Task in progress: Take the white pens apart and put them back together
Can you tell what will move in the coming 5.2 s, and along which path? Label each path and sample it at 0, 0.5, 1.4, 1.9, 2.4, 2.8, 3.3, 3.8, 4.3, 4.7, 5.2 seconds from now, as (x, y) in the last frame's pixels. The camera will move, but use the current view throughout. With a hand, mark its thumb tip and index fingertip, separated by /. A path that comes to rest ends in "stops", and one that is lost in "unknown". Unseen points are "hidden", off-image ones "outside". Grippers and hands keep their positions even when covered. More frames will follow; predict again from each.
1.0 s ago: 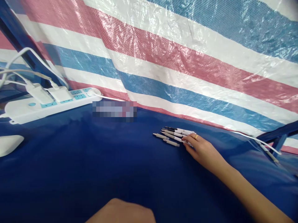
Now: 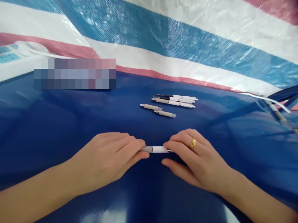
gray pen grip section: (146, 149) (144, 148) (151, 151) (149, 147) (154, 151) (153, 149) (154, 150) (156, 152) (154, 157) stops
white pen barrel with refill: (161, 149) (161, 148) (164, 150) (163, 147) (164, 150) (164, 147) (164, 149) (168, 150) stops
left hand: (145, 153)/(142, 146) (141, 154)/(140, 148) (149, 158)/(147, 149) (148, 153)/(143, 146) (153, 157)/(137, 159) (152, 154)/(144, 149) (152, 157)/(151, 148) (152, 159)/(147, 152) (148, 155)/(131, 164) (149, 157)/(135, 162) (147, 161)/(137, 160)

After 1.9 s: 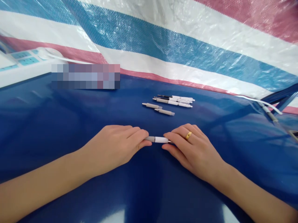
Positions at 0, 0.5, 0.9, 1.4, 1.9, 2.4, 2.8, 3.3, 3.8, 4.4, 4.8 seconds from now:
gray pen grip section: (150, 139) (154, 144) (153, 141) (155, 142) (156, 144) (154, 148) (155, 146) (155, 146) (155, 145) (149, 137) (144, 127)
white pen barrel with refill: (162, 140) (163, 144) (164, 141) (163, 142) (167, 144) (167, 144) (167, 145) (167, 145) (166, 145) (168, 140) (174, 129)
left hand: (149, 144)/(144, 139) (153, 147)/(139, 150) (152, 145)/(145, 142) (153, 147)/(151, 140) (152, 149)/(148, 144) (149, 145)/(134, 154) (150, 147)/(137, 153) (148, 151)/(139, 152) (146, 141)/(135, 154) (141, 136)/(135, 143) (136, 127)/(135, 129)
right hand: (166, 146)/(165, 141) (169, 142)/(166, 146) (164, 145)/(166, 142) (164, 146)/(164, 142) (165, 148)/(164, 147) (164, 152)/(161, 148) (164, 150)/(162, 147) (166, 149)/(164, 147) (168, 150)/(165, 148) (171, 143)/(168, 144) (176, 132)/(173, 133)

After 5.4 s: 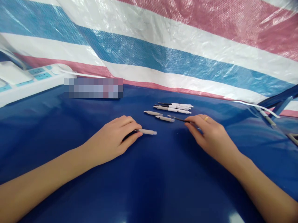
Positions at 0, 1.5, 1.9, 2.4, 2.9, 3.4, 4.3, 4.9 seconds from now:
gray pen grip section: (153, 113) (153, 113) (153, 113) (153, 113) (153, 116) (153, 123) (157, 124) (158, 128)
gray pen grip section: (165, 119) (165, 119) (163, 122) (155, 125) (153, 125) (154, 127) (158, 129) (158, 132)
gray pen grip section: (147, 132) (149, 130) (153, 131) (155, 130) (155, 131) (155, 131) (156, 134) (156, 137)
white pen barrel with refill: (187, 121) (179, 102) stops
left hand: (141, 135)/(142, 132) (138, 132)/(144, 127) (142, 130)/(145, 129) (146, 130)/(149, 116) (146, 130)/(147, 126) (146, 130)/(150, 120) (148, 132)/(153, 124) (147, 137)/(152, 125)
right hand: (188, 126)/(185, 123) (175, 125)/(171, 118) (172, 126)/(166, 122) (167, 125)/(159, 120) (162, 122)/(157, 122) (162, 124)/(154, 124) (163, 139)/(162, 122) (174, 128)/(171, 118)

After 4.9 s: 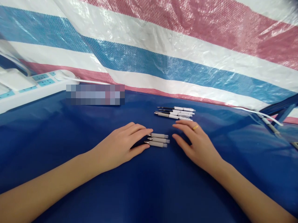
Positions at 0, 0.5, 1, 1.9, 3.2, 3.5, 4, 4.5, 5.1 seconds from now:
gray pen grip section: (162, 115) (162, 117) (156, 118) (150, 142) (148, 140) (150, 144) (152, 147) (157, 153) (154, 150)
white pen barrel with refill: (176, 117) (176, 119) (173, 124) (165, 143) (164, 141) (166, 145) (166, 147) (166, 154) (166, 150)
left hand: (148, 145)/(153, 133) (147, 145)/(152, 132) (145, 141)/(151, 125) (148, 147)/(146, 144) (147, 146)/(145, 140) (148, 149)/(147, 142) (150, 153)/(151, 145) (152, 160)/(156, 152) (151, 155)/(142, 157)
right hand: (175, 136)/(173, 126) (183, 128)/(181, 119) (183, 131)/(177, 126) (175, 149)/(172, 141) (173, 144)/(172, 138) (171, 149)/(170, 140) (171, 152)/(166, 145) (167, 159)/(165, 152) (173, 154)/(164, 151)

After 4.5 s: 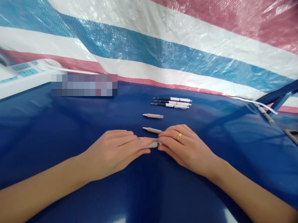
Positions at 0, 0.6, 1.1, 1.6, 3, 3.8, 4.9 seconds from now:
gray pen grip section: (153, 136) (153, 136) (153, 136) (153, 136) (153, 136) (153, 136) (151, 146)
gray pen grip section: (151, 143) (148, 141) (146, 141) (140, 129) (147, 126) (148, 126) (151, 129)
white pen barrel with refill: (160, 144) (161, 140) (165, 140) (167, 133) (178, 115) (175, 109) (172, 109)
left hand: (146, 149)/(150, 141) (145, 145)/(136, 148) (143, 145)/(141, 142) (133, 132)/(136, 129) (138, 126)/(142, 123) (140, 128)/(145, 121) (146, 142)/(149, 119)
right hand: (161, 148)/(159, 142) (167, 143)/(159, 141) (164, 146)/(167, 146) (172, 137)/(168, 137) (189, 119)/(185, 116) (185, 115)/(182, 114) (158, 156)/(156, 122)

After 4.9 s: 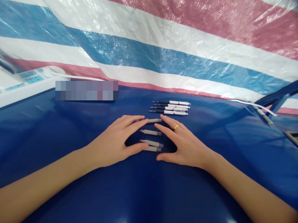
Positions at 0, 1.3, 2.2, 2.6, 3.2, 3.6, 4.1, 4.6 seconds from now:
gray pen grip section: (155, 121) (152, 127) (151, 131) stops
left hand: (146, 145)/(149, 123) (145, 147)/(148, 135) (136, 142)/(137, 142) (138, 139)/(140, 140) (142, 152)/(145, 132) (143, 149)/(145, 134) stops
right hand: (158, 159)/(156, 125) (162, 147)/(157, 133) (163, 151)/(168, 143) (162, 150)/(167, 144) (163, 150)/(167, 143) (162, 150)/(164, 143) (163, 151)/(164, 143) (162, 150)/(159, 138)

